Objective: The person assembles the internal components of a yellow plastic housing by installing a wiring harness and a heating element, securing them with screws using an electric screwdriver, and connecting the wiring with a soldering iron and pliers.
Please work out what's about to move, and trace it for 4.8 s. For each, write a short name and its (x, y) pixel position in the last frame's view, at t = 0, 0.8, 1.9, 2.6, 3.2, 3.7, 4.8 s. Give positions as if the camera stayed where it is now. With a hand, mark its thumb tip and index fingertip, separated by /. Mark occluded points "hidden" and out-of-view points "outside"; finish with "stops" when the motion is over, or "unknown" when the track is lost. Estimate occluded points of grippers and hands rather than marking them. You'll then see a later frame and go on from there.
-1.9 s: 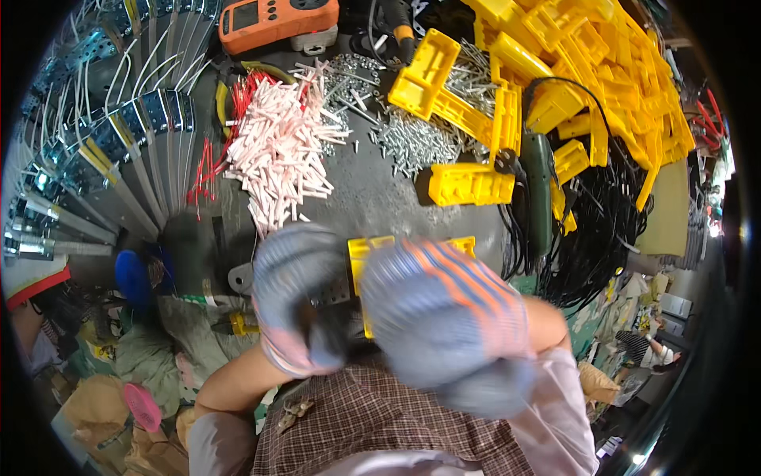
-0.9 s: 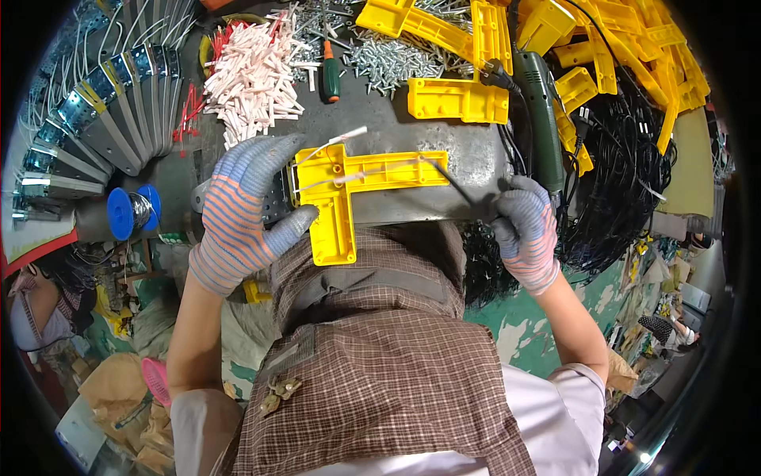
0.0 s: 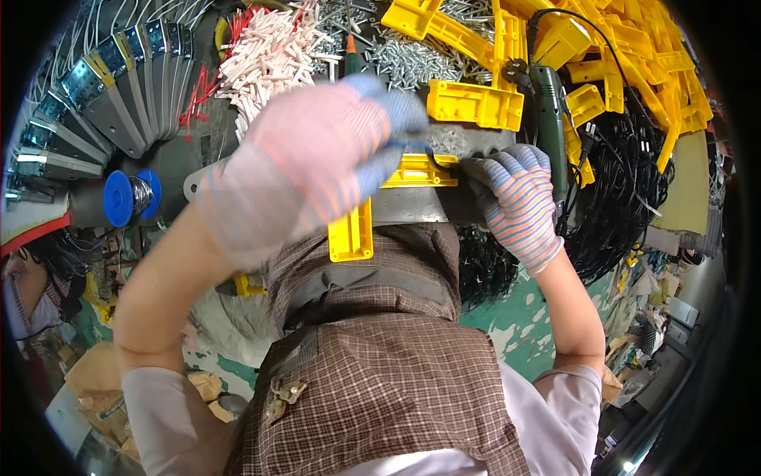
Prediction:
yellow housing half with grey heating plate: (345, 196) (340, 167) (345, 179) (320, 175) (325, 146) (337, 163) (340, 164)
yellow T-shaped housing cover: (485, 100) (485, 100) (630, 101) (376, 197) (378, 147) (380, 164) (384, 172)
black power cord: (466, 169) (495, 177) (513, 177) stops
left hand: (389, 166)/(415, 117) (343, 228)/(348, 212) (346, 192)/(381, 163) (325, 280)/(323, 267) (363, 224)/(387, 162) (394, 249)/(397, 218) (350, 64)/(359, 51)
right hand: (480, 185)/(470, 167) (387, 179)/(391, 162) (557, 69)/(540, 59) (403, 207)/(395, 148) (399, 146)/(399, 108) (409, 146)/(410, 100) (438, 92)/(431, 78)

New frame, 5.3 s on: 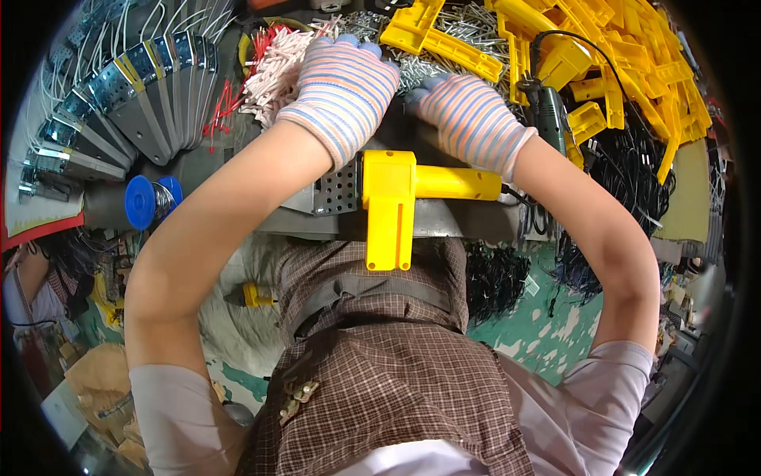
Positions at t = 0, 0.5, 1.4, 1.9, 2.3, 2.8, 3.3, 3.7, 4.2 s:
yellow housing half with grey heating plate: (359, 182) (359, 182) (364, 178) (368, 173) (366, 168) (364, 171) (360, 169) (360, 169) (358, 202)
left hand: (375, 86)/(379, 70) (420, 62)/(387, 70) (362, 280)/(377, 262) (380, 279)/(396, 259) (395, 271)/(399, 239) (400, 271)/(397, 245) (393, 264)/(387, 222) (393, 88)/(393, 81) (477, 163)/(476, 152)
right hand: (426, 117)/(420, 106) (437, 275)/(430, 264) (442, 210)/(439, 205) (388, 146)/(397, 141) (380, 145)/(390, 136) (400, 167)/(401, 146) (422, 107)/(415, 93) (466, 108)/(469, 93) (467, 208)/(486, 197)

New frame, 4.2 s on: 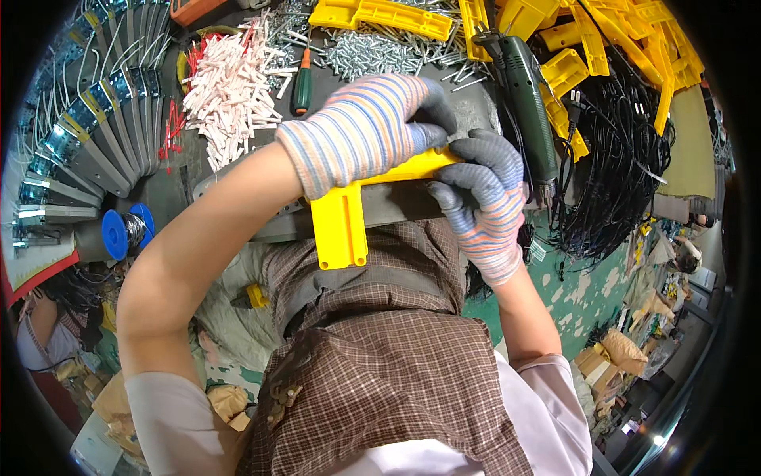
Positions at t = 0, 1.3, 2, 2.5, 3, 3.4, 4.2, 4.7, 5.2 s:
yellow housing half with grey heating plate: (309, 200) (299, 204) (299, 204) (287, 195) (282, 178) (302, 172) (325, 157) (319, 156) (322, 149)
yellow T-shaped housing cover: (347, 190) (339, 197) (339, 197) (327, 192) (323, 183) (336, 167) (372, 139) (365, 138) (360, 145)
black power cord: (487, 166) (487, 166) (487, 166) (487, 166) (487, 166) (475, 148) (461, 148) (461, 148) (480, 146)
long silver screw: hidden hidden (372, 132) (362, 139) (354, 146) (360, 126) (386, 96) (380, 98) hidden
long silver screw: hidden hidden (383, 191) (369, 184) (347, 187) (357, 169) hidden hidden hidden
left hand: (436, 136)/(436, 124) (407, 98)/(409, 76) (376, 122)/(402, 98) (376, 151)/(399, 134) (317, 167)/(313, 135) (315, 153)/(305, 125) (337, 103)/(325, 103) (338, 105)/(320, 107) (418, 124)/(403, 74)
right hand: (433, 188)/(451, 173) (505, 92)/(509, 79) (408, 211)/(421, 192) (391, 186)/(395, 172) (351, 269)/(362, 207) (342, 260)/(356, 212) (351, 219)/(391, 168) (350, 218)/(358, 201) (358, 233)/(363, 210)

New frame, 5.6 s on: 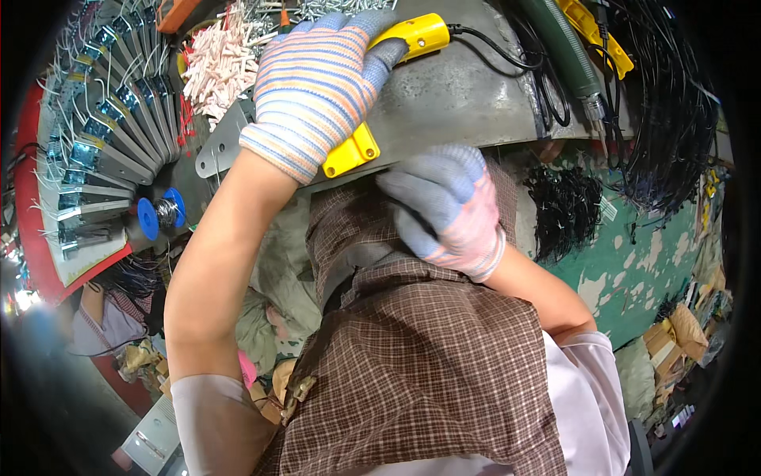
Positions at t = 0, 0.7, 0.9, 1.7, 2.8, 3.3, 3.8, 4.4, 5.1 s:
yellow housing half with grey heating plate: (307, 101) (307, 98) (314, 115) (316, 127) (323, 125) (319, 127) (319, 125) (322, 121) (333, 118)
yellow T-shaped housing cover: (347, 95) (352, 85) (357, 106) (367, 109) (364, 109) (361, 112) (361, 111) (349, 118) (358, 116)
black power cord: (493, 48) (496, 51) (473, 61) (496, 80) hidden hidden hidden hidden hidden
dark green electric screwdriver: (556, 38) (556, 38) (556, 38) outside outside outside outside (104, 45) (138, 25)
left hand: (398, 49)/(381, 19) (408, 67)/(379, 35) (409, 98)/(390, 59) (423, 109)/(412, 67) (444, 104)/(419, 67) (439, 106)/(409, 76) (434, 98)/(415, 59) (380, 215)/(360, 175) (379, 206)/(374, 179)
right hand: (400, 208)/(391, 179) (419, 186)/(422, 163) (490, 64)/(494, 44) (582, 31)/outside outside (560, 14)/outside outside unknown

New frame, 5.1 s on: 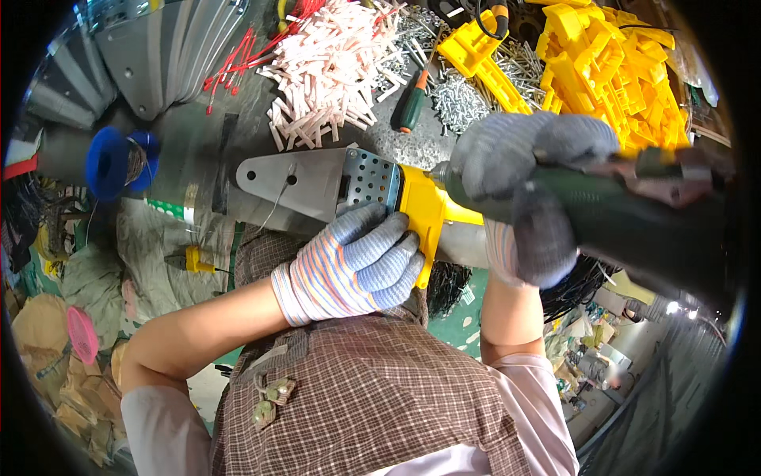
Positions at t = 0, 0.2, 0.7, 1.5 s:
yellow housing half with grey heating plate: (398, 193) (407, 171) (464, 157) (451, 158)
yellow T-shaped housing cover: (426, 211) (438, 191) (485, 179) (476, 184)
dark green electric screwdriver: (594, 214) (618, 186) (614, 307) (584, 324)
left hand: (389, 277)/(406, 261) (405, 252)/(423, 240) (434, 229)/(486, 205) (428, 169)/(485, 153)
right hand: (561, 260)/(564, 144) (629, 239)/(626, 126) (618, 364)/(649, 296) (545, 318)/(544, 270)

